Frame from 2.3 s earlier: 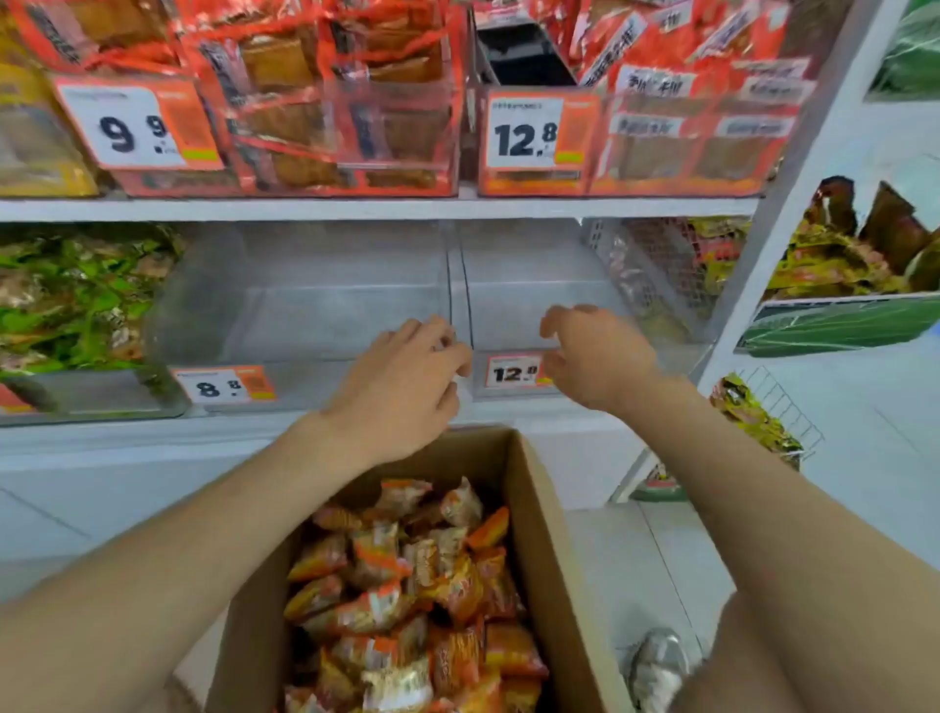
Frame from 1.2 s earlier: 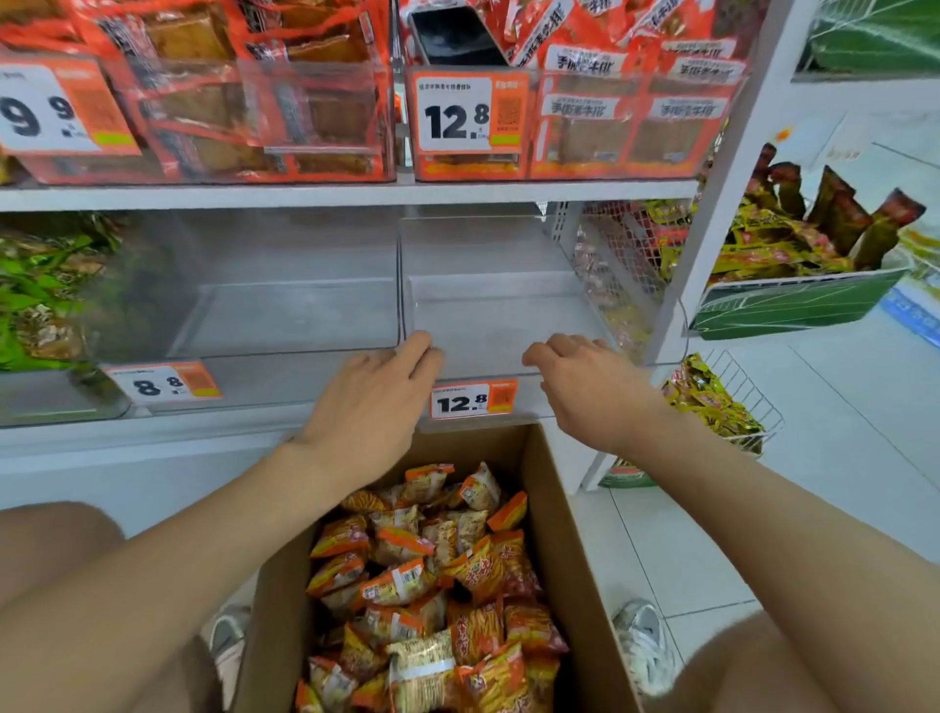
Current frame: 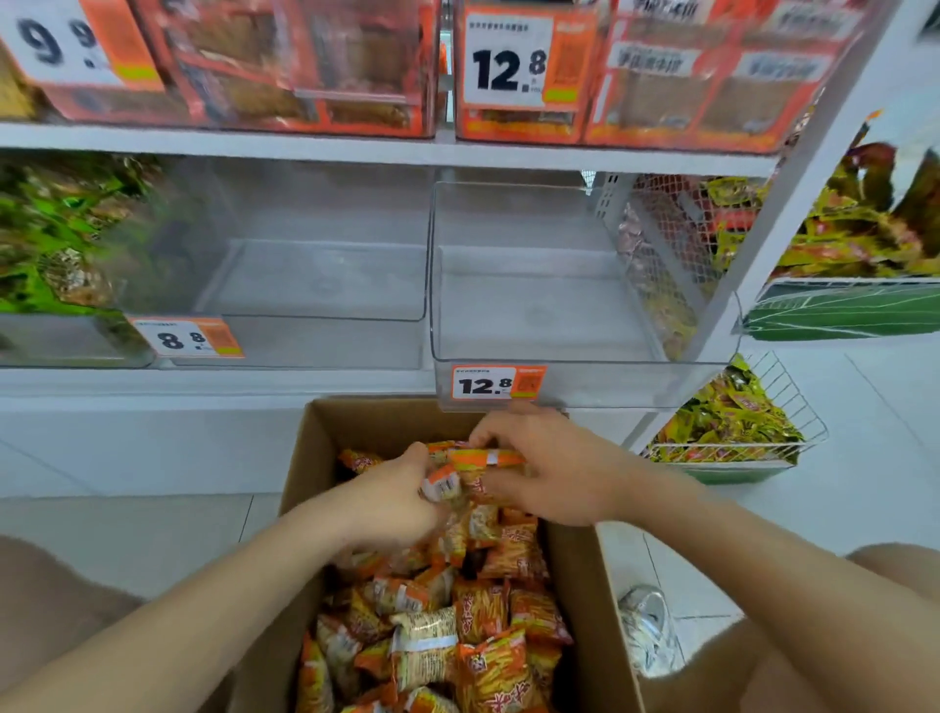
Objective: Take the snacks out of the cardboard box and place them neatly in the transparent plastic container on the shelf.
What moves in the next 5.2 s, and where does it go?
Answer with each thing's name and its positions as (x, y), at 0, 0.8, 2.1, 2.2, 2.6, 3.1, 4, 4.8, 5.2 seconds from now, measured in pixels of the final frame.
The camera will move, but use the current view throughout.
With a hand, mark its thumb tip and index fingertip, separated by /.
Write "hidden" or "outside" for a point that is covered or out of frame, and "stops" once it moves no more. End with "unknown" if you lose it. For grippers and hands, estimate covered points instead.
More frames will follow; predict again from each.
orange-yellow snack packet: (439, 482) (466, 305) (464, 239) stops
orange-yellow snack packet: (485, 465) (563, 303) (505, 258) (502, 277) (473, 275) (468, 264) stops
orange-yellow snack packet: hidden hidden hidden hidden hidden hidden (502, 656) (543, 485) (553, 377)
orange-yellow snack packet: hidden hidden hidden hidden hidden hidden (449, 629) (480, 505) (459, 413)
left hand: (455, 508)/(442, 483) (487, 324)/(456, 235) (457, 286)/(429, 237) (444, 288)/(424, 255) (444, 284)/(426, 255) (419, 325)/(413, 341) (452, 659)/(439, 607) (459, 455)/(478, 480) (455, 382)/(440, 400)
right hand: (482, 474)/(471, 448) (570, 274)/(579, 274) (502, 254)/(514, 249) (486, 269)/(513, 269) (475, 285)/(494, 257) (485, 271)/(489, 279) (517, 662)/(531, 635) (536, 485)/(537, 442) (559, 387)/(592, 364)

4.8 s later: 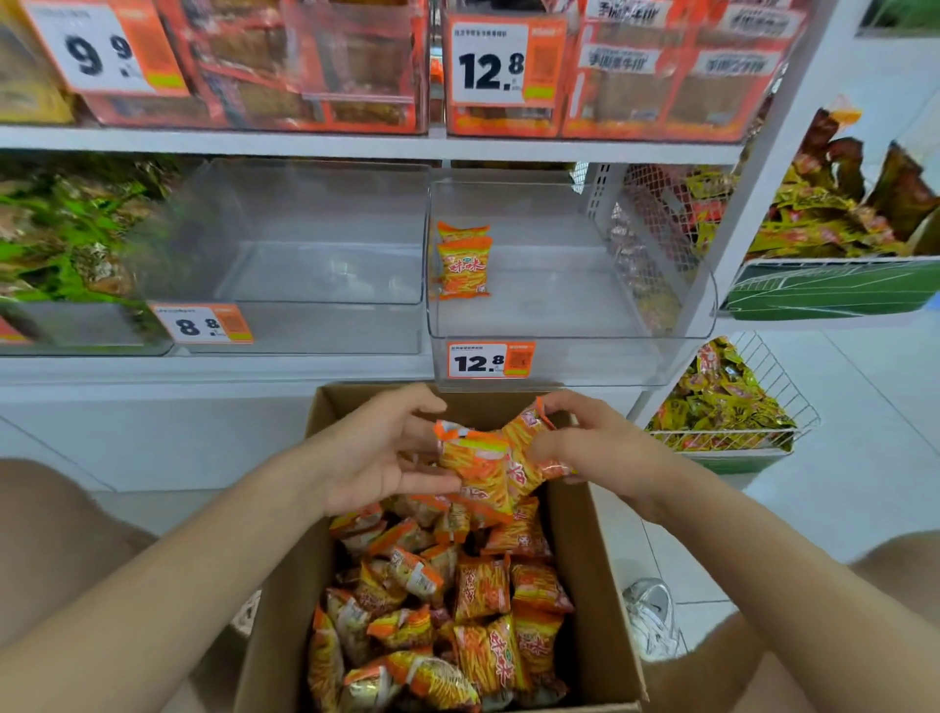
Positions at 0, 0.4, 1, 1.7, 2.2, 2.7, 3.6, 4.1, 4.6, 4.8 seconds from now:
orange-yellow snack packet: (532, 445) (537, 342) (476, 278) (469, 269) (463, 263) stops
orange-yellow snack packet: (473, 463) (451, 377) (430, 267) (464, 243) (463, 301) (462, 288) stops
orange-yellow snack packet: hidden hidden hidden hidden hidden hidden hidden (450, 527) (431, 454) (432, 434)
orange-yellow snack packet: hidden hidden hidden hidden hidden hidden (502, 534) (505, 524) (467, 435) (481, 436)
left hand: (453, 419)/(470, 441) (448, 349)/(435, 369) (400, 237)/(395, 256) (448, 245)/(437, 227) (446, 277)/(433, 264) (436, 281)/(429, 260) (407, 584)/(435, 559) (446, 547)/(457, 516) (428, 455)/(445, 418) (427, 464)/(429, 414)
right hand: (525, 447)/(527, 410) (544, 353)/(574, 332) (466, 286)/(468, 275) (480, 249)/(475, 225) (463, 310)/(465, 281) (457, 297)/(485, 256) (533, 544)/(529, 543) (506, 546)/(509, 520) (471, 441)/(474, 446) (477, 461)/(495, 401)

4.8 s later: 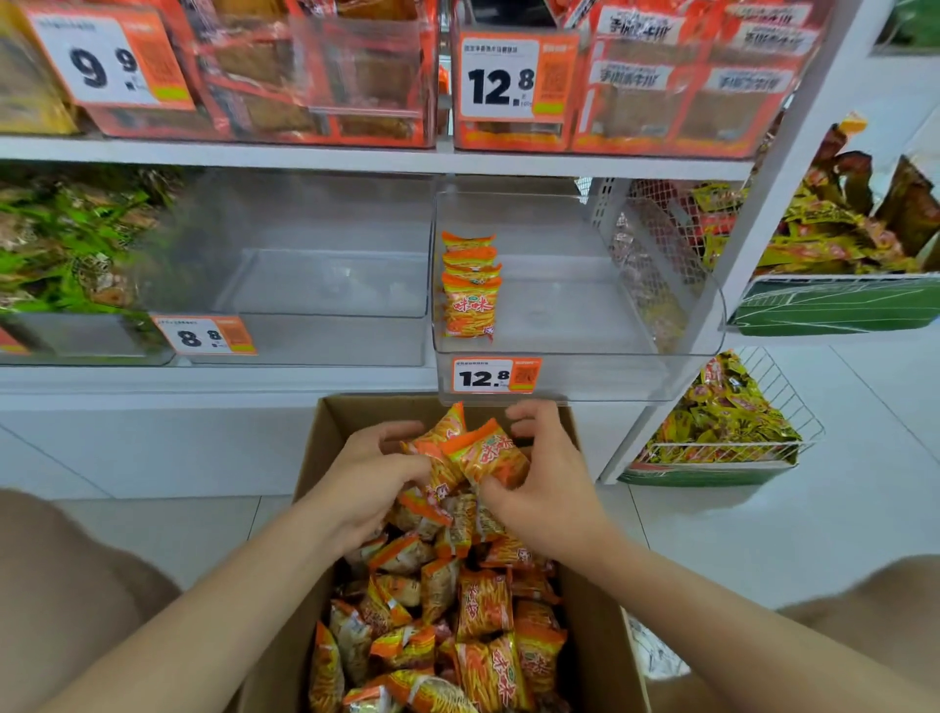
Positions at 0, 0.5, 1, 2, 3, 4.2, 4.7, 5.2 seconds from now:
orange-yellow snack packet: (436, 450) (451, 409) (492, 254) (472, 304) stops
orange-yellow snack packet: (486, 454) (510, 419) (515, 296) (473, 328) stops
orange-yellow snack packet: (483, 603) (483, 603) (483, 603) (483, 603) (471, 590) (483, 342) (471, 349) (473, 350)
orange-yellow snack packet: hidden hidden hidden hidden (427, 589) (450, 390) (467, 380) (507, 307)
left hand: (431, 482)/(433, 430) (450, 430)/(449, 395) (461, 297)/(472, 270) (441, 414)/(445, 422) (433, 598)/(421, 585) (443, 401)/(461, 368) (483, 388)/(477, 358) (469, 304)/(457, 277)
right hand: (482, 480)/(501, 419) (503, 412)/(494, 371) (506, 312)/(515, 252) (516, 299)/(513, 286) (487, 612)/(490, 543) (498, 335)/(496, 326) (483, 331)/(470, 328) (514, 321)/(519, 290)

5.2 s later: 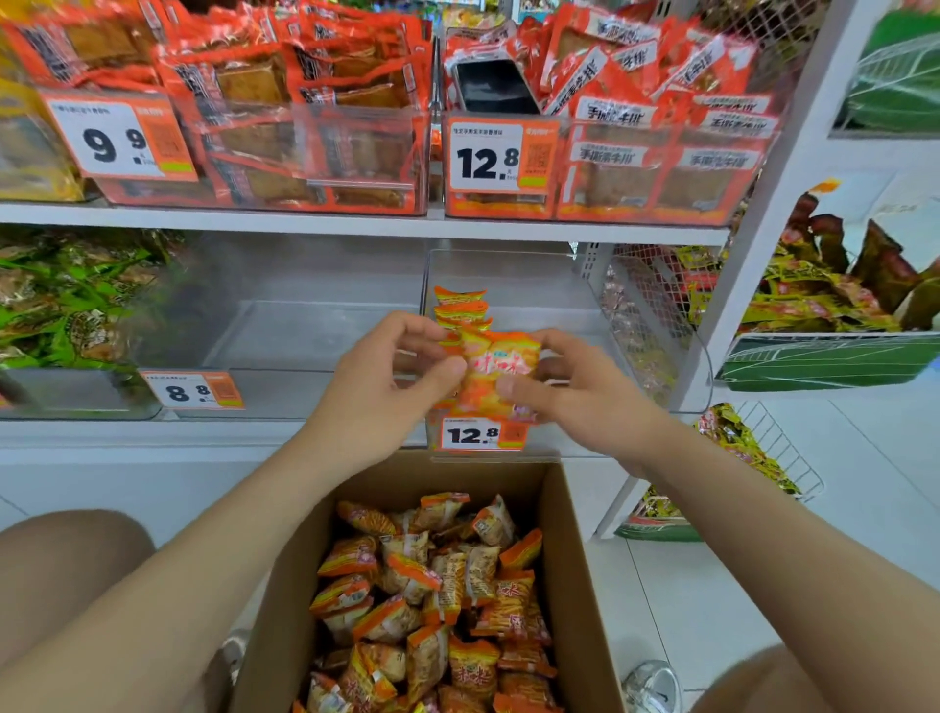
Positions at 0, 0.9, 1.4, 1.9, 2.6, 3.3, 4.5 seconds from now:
orange-yellow snack packet: (493, 369) (506, 315) stops
orange-yellow snack packet: hidden hidden hidden (490, 618) (487, 625) (569, 344) (512, 316)
orange-yellow snack packet: hidden hidden hidden hidden (438, 676) (469, 402) (500, 349)
left hand: (457, 367)/(445, 339) (466, 350)/(447, 297) (438, 353)/(442, 351) (441, 648)/(437, 656) (448, 640)/(430, 628) (487, 411)/(471, 378) (488, 326)/(487, 310)
right hand: (501, 383)/(507, 351) (519, 317)/(536, 292) (526, 328)/(508, 328) (520, 647)/(541, 664) (491, 654)/(475, 606) (567, 337)/(591, 296) (507, 362)/(499, 338)

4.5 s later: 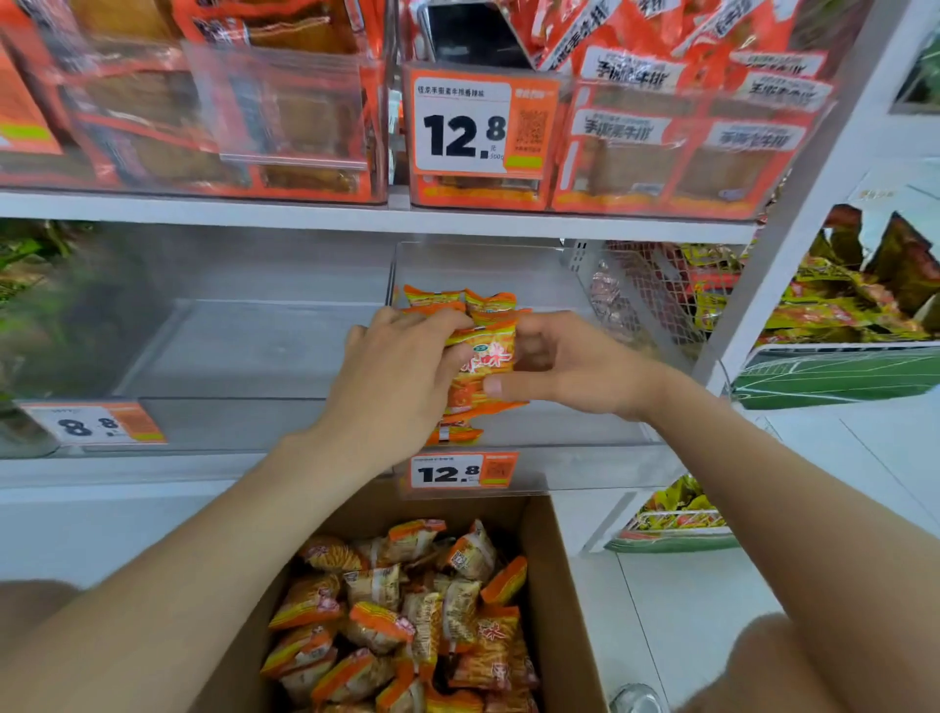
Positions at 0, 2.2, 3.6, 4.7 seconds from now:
orange-yellow snack packet: (482, 368) (501, 340) stops
orange-yellow snack packet: hidden outside (497, 350) (499, 360)
orange-yellow snack packet: hidden outside (478, 399) (503, 399)
left hand: (467, 344)/(466, 321) outside (474, 382)/(467, 353) (450, 489)/(472, 444)
right hand: (490, 388)/(480, 354) outside (507, 319)/(516, 324) (526, 404)/(541, 364)

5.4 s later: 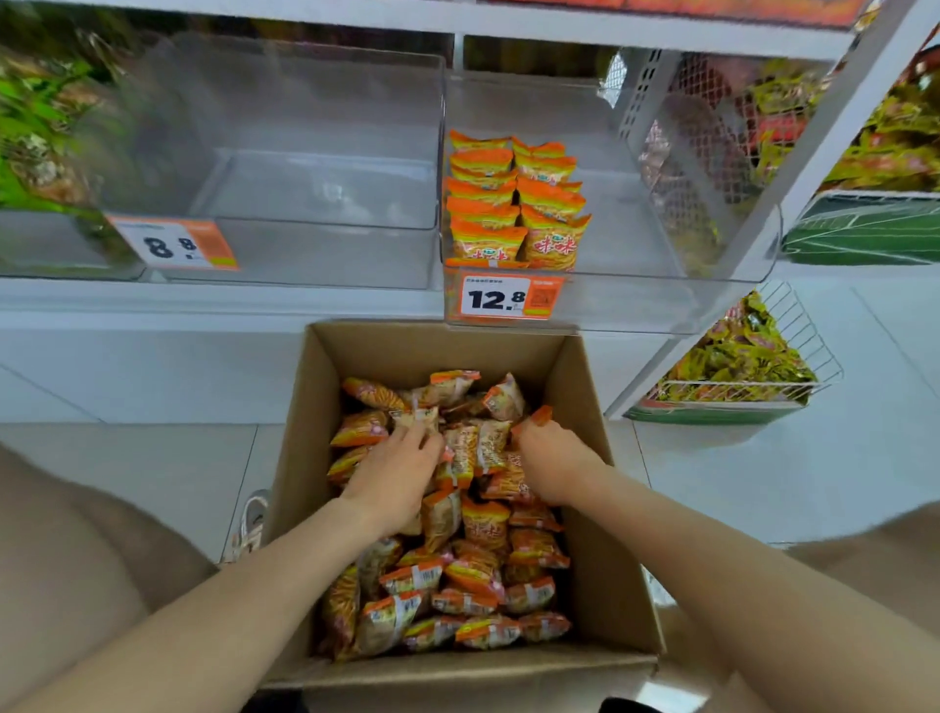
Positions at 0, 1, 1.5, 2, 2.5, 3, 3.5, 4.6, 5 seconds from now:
orange-yellow snack packet: (514, 473) (526, 394) (603, 212) (550, 254) (548, 250) (545, 247) stops
orange-yellow snack packet: (436, 453) (465, 408) (499, 325) (511, 304) (589, 221) (576, 244) (566, 282) (553, 295) (553, 295)
left hand: (413, 475)/(438, 438) (462, 391)/(478, 390) (485, 354)/(491, 302) (502, 331)/(497, 287) (543, 299)/(527, 241) (515, 323)/(523, 268) (523, 313)/(528, 255) (484, 382)/(482, 384) (382, 538)/(401, 530)
right hand: (540, 459)/(526, 444) (544, 404)/(507, 372) (600, 216)/(610, 187) (556, 269)/(563, 232) (600, 229)/(594, 193) (581, 234)/(571, 218) (571, 268)/(600, 235) (543, 252)/(534, 273) (501, 502)/(515, 520)

